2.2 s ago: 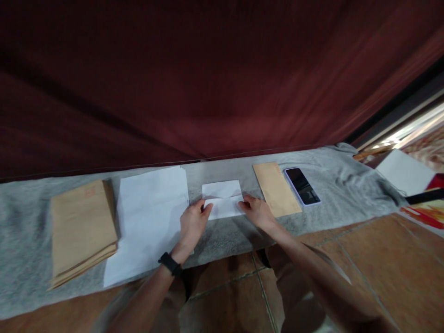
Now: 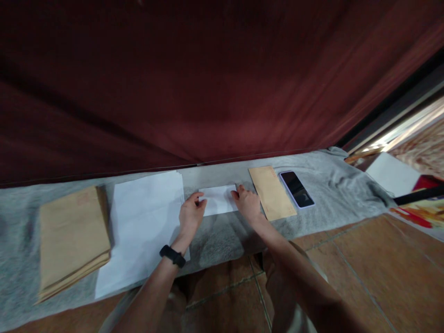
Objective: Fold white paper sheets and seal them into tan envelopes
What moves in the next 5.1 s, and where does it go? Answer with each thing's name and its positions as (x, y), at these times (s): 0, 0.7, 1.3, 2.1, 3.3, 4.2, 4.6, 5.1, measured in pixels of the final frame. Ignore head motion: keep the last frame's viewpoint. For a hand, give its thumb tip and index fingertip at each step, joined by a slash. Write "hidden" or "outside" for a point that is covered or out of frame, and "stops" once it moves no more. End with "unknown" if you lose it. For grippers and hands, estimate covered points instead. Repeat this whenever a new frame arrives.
left hand: (204, 201)/(204, 195) (203, 201)/(205, 195) (203, 201)/(205, 195) (203, 201)/(205, 194) (218, 206)/(216, 192) (231, 220)/(224, 201) (221, 219)/(216, 202) (220, 214)/(216, 202)
right hand: (234, 192)/(239, 193) (234, 194)/(234, 192) (217, 208)/(220, 193) (217, 208)/(221, 192) (226, 203)/(226, 190) (235, 200)/(235, 187) (238, 195)/(237, 186) (236, 195)/(236, 197)

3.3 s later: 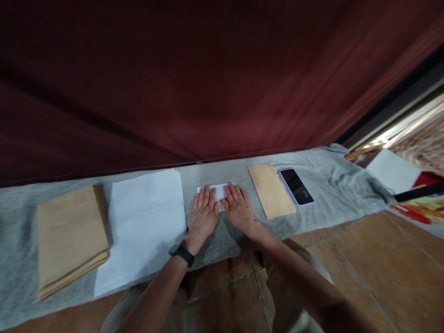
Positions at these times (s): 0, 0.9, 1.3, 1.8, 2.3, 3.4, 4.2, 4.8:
folded white paper sheet: (219, 196) (217, 196) (218, 197) (218, 196) (221, 188) (223, 206) stops
left hand: (217, 204)/(214, 190) (230, 218)/(223, 199) (220, 217)/(215, 200) (219, 212)/(215, 200) (217, 201)/(217, 187) (211, 212)/(205, 209) (209, 217)/(205, 208) (223, 216)/(214, 199)
right hand: (225, 201)/(225, 188) (234, 198)/(234, 185) (237, 193)/(236, 184) (236, 193)/(235, 194) (234, 183)/(232, 188) (241, 195)/(241, 184) (215, 216)/(212, 203) (222, 217)/(217, 201)

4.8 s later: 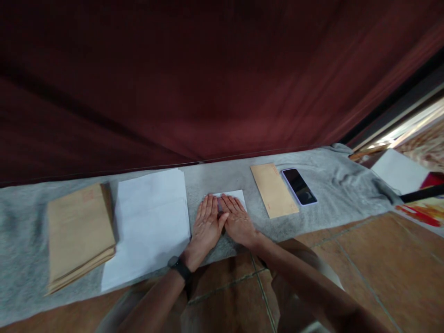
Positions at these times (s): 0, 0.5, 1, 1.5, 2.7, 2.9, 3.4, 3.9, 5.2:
folded white paper sheet: (225, 204) (224, 205) (226, 207) (226, 199) (223, 208) (223, 207) (222, 207) (223, 208) (221, 194)
left hand: (226, 215)/(217, 198) (220, 213)/(211, 197) (220, 213)/(212, 197) (212, 203)/(198, 184) (218, 217)/(222, 203) (222, 214)/(221, 198) (222, 218)/(209, 200) (214, 206)/(213, 197) (220, 207)/(216, 204)
right hand: (225, 216)/(219, 200) (234, 208)/(234, 193) (236, 197)/(236, 189) (239, 188)/(236, 188) (226, 213)/(223, 199) (226, 212)/(223, 199) (232, 206)/(236, 191) (238, 201)/(239, 189) (233, 199)/(231, 196)

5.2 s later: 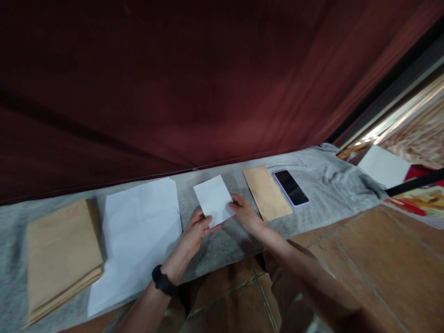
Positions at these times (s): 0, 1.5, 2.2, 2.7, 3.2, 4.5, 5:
folded white paper sheet: (214, 201) (216, 212) stops
left hand: (214, 215)/(210, 211) (206, 215)/(200, 209) (207, 219)/(201, 210) (214, 217)/(213, 207) (220, 220)/(210, 204) (214, 221)/(205, 205) (225, 231)/(218, 213)
right hand: (227, 205)/(224, 202) (224, 211)/(220, 199) (220, 218)/(220, 202) (217, 221)/(220, 203) (226, 218)/(227, 202) (232, 228)/(234, 211) (226, 214)/(226, 200)

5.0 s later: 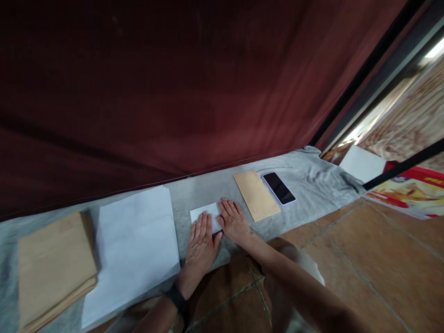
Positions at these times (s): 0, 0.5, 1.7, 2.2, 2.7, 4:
folded white paper sheet: (210, 218) (209, 221) (209, 197) (214, 206) (212, 208) (218, 218)
left hand: (219, 235)/(211, 217) (209, 240)/(200, 222) (197, 218)/(181, 202) (202, 217)/(194, 208) (205, 219)/(198, 211) (215, 226)/(213, 213)
right hand: (219, 218)/(219, 205) (222, 219)/(222, 203) (221, 208)/(212, 201) (222, 207)/(223, 204) (224, 210)/(228, 209) (215, 228)/(210, 213)

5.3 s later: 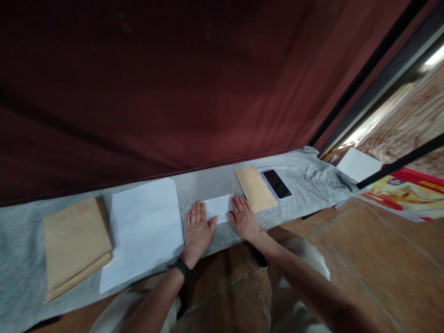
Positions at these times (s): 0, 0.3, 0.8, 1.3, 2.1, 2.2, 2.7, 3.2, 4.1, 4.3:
folded white paper sheet: (217, 210) (216, 210) (218, 206) (218, 206) (218, 217) (219, 222) (220, 217) (223, 223) (214, 208) (213, 210)
left hand: (215, 218)/(203, 204) (213, 217)/(203, 205) (210, 226)/(216, 217) (206, 205)/(204, 205) (207, 204)/(204, 203) (210, 206)/(206, 205) (212, 207)/(211, 205) (213, 208)/(212, 211) (197, 202)/(198, 199) (198, 203)/(198, 200)
right hand: (229, 215)/(230, 201) (224, 223)/(220, 211) (230, 217)/(221, 215) (230, 198)/(228, 200) (227, 216)/(225, 217) (225, 216)/(221, 216) (223, 203)/(221, 205) (219, 208)/(220, 210) (230, 197)/(226, 188) (229, 198)/(224, 191)

